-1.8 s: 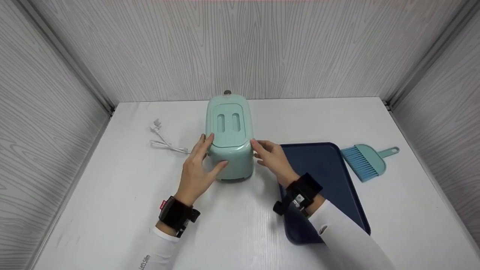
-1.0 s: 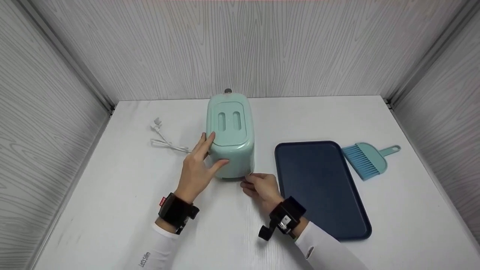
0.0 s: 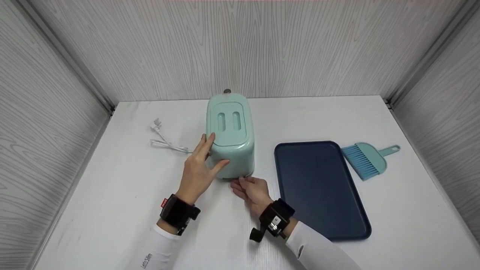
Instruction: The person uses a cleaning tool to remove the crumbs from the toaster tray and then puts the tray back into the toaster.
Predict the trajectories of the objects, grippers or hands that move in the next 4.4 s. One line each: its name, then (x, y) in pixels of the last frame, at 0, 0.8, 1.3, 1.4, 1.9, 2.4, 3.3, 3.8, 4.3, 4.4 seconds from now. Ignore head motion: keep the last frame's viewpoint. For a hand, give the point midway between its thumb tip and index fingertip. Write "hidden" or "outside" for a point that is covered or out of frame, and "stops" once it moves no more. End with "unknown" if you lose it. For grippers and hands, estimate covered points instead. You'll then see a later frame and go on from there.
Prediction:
right hand: (236, 175) (235, 176) (235, 176) (234, 176) (235, 176) (234, 177) (234, 180) (235, 180) (236, 188) (236, 190)

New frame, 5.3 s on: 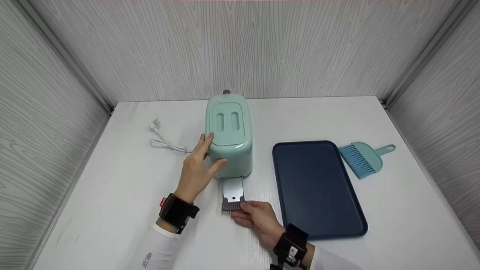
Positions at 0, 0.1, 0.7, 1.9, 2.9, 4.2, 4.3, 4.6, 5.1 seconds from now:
metal crumb tray with gray handle: (233, 195) (234, 195) (234, 199) (238, 209) (260, 200) (285, 175) (286, 173) (284, 171) (281, 170)
left hand: (216, 144) (216, 144) (216, 144) (216, 143) (216, 143) (240, 180) (244, 182) (256, 188) (270, 192)
right hand: (236, 201) (237, 203) (239, 211) (247, 229) (267, 221) (290, 196) (290, 194) (289, 191) (287, 189)

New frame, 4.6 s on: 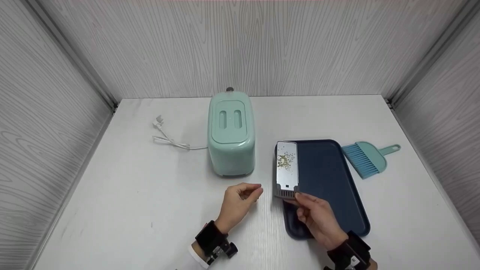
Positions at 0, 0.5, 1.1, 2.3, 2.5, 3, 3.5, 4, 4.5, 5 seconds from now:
left hand: (258, 186) (272, 190) stops
right hand: (291, 190) (289, 188) (287, 190) (345, 159) (360, 152) (379, 143) (379, 148) (387, 158) (384, 161) (384, 162)

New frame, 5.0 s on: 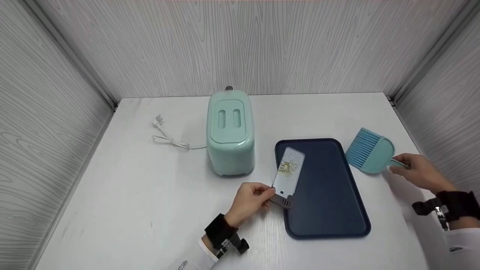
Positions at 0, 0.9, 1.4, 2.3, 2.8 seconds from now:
metal crumb tray with gray handle: (288, 176) (289, 175) (292, 174) (289, 194) (289, 191)
small teal hand brush: (374, 152) (367, 139) (344, 148) (302, 170) (305, 169)
right hand: (386, 161) (384, 148) (364, 153) (321, 171) (323, 170)

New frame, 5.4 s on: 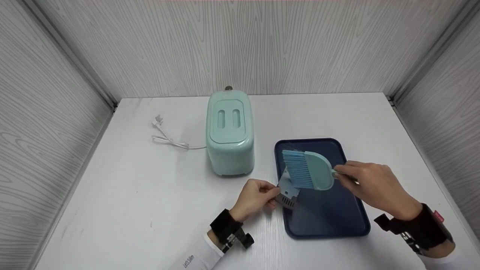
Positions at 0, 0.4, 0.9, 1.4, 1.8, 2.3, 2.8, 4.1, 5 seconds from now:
metal crumb tray with gray handle: (287, 186) (290, 183) (292, 180) (292, 180) (285, 194) (285, 191) (289, 186) (294, 181) (290, 195)
small teal hand brush: (312, 170) (315, 164) (321, 158) (322, 166) (309, 181) (311, 183) (315, 177) (325, 155) (307, 171)
right hand: (332, 172) (335, 166) (341, 162) (345, 170) (332, 183) (333, 184) (337, 178) (345, 160) (327, 173)

